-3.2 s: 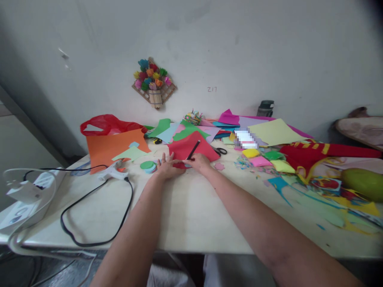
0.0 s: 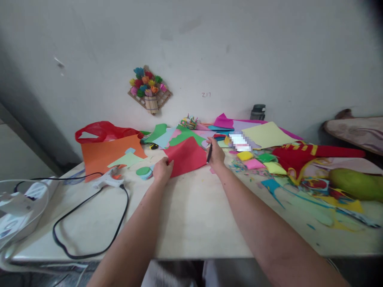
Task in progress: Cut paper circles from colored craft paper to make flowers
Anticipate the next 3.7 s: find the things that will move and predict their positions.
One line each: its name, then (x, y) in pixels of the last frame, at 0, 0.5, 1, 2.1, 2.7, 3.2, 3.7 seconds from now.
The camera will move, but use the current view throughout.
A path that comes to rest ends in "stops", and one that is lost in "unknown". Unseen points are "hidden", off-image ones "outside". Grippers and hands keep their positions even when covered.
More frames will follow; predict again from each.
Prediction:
red paper sheet: (186, 156) (185, 151) (184, 146) (182, 147) (186, 143) (180, 147) (167, 143)
black pencil: hidden (233, 144) hidden (230, 160) stops
black-handled scissors: (213, 155) (213, 155) (213, 155) (203, 150) (206, 143) (192, 147) (182, 163)

